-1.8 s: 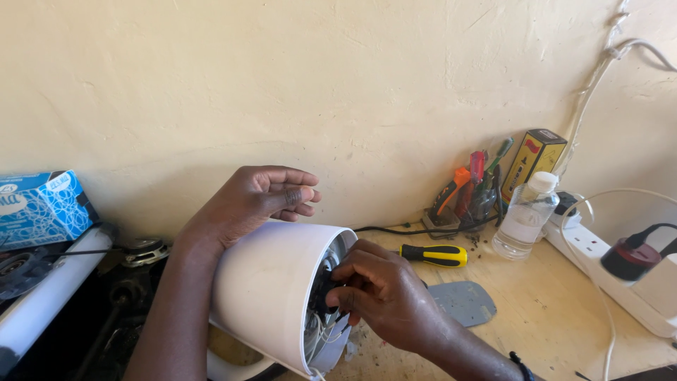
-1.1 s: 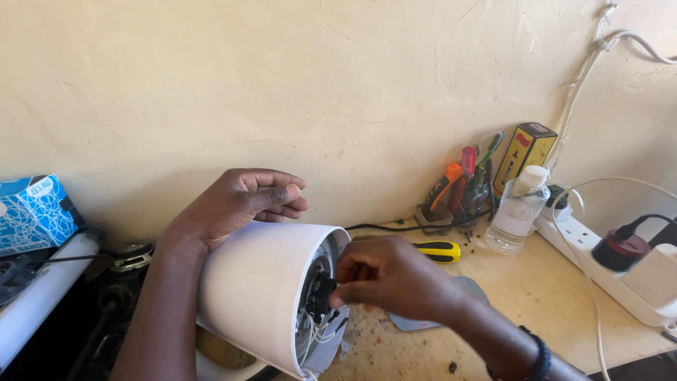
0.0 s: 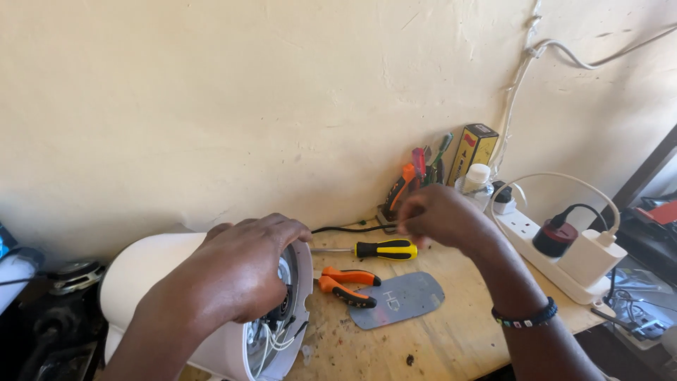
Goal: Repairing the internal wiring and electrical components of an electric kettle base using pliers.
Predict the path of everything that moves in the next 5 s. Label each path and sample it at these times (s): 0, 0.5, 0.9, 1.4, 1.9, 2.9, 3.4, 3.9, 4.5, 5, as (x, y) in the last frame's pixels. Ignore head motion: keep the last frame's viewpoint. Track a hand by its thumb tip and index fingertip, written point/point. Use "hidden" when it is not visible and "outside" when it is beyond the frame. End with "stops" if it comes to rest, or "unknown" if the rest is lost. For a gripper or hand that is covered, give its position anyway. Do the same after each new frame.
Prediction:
white electric kettle: (206, 307) (207, 307) (211, 304) (209, 314) (214, 323) (205, 319) stops
left hand: (252, 278)/(306, 241) (254, 282)/(303, 232) (257, 277)/(305, 229) (264, 283)/(308, 232) (287, 262)/(307, 241) stops
right hand: (402, 228)/(402, 235) (425, 239)/(423, 242) (353, 240)/(350, 241) (286, 276)/(284, 280) (280, 273)/(289, 288) (285, 284)/(271, 287) stops

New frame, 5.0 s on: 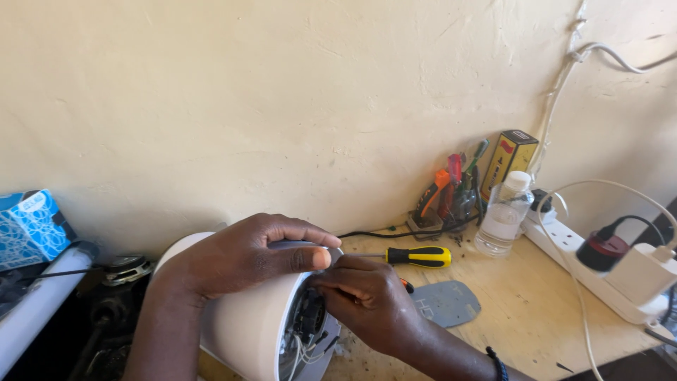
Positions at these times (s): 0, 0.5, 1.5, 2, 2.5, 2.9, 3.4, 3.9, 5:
white electric kettle: (250, 312) (252, 311) (251, 314) (247, 311) (248, 317) (251, 317) (248, 319) (248, 319) (242, 324)
left hand: (328, 258)/(341, 250) (329, 256)/(342, 249) (330, 250)/(348, 254) (325, 240)/(343, 254) (332, 247)/(344, 233) (330, 241)/(343, 253) (328, 241)/(341, 253) (327, 242)/(342, 255) (322, 248)/(340, 257)
right hand: (320, 281)/(306, 284) (326, 279)/(312, 290) (303, 328)/(317, 293) (442, 238)/(439, 248) (457, 241)/(463, 248) (316, 317)/(313, 317) (298, 315)/(295, 321) (303, 315)/(292, 320) (289, 321)/(285, 320)

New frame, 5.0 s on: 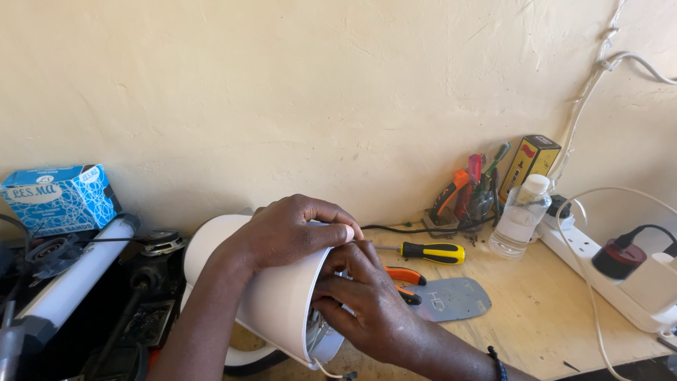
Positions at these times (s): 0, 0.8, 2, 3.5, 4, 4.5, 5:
right hand: (311, 294)/(307, 293) (309, 300)/(306, 297) (315, 296)/(309, 299) (336, 300)/(306, 303) (332, 302)/(313, 303) (335, 301)/(307, 302) (377, 274)/(368, 275)

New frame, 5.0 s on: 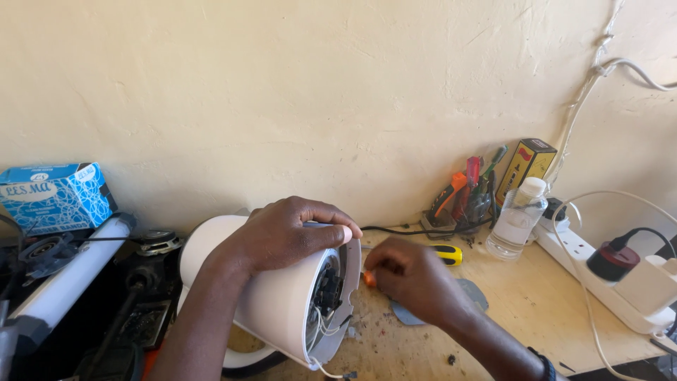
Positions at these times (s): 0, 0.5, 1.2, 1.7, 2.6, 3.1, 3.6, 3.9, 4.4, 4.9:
left hand: (346, 232)/(357, 237) (347, 232)/(358, 238) (341, 229)/(354, 243) (332, 272)/(355, 265) (332, 245)/(358, 264) (331, 247)/(358, 263) stops
right hand: (375, 275)/(366, 276) (342, 311)/(351, 311) (342, 291)/(339, 296) (334, 294)/(335, 298) (319, 295)/(308, 302) (315, 298)/(305, 301) (310, 301)/(300, 297) (307, 302)/(296, 297) (302, 306)/(301, 299) (323, 313)/(309, 309)

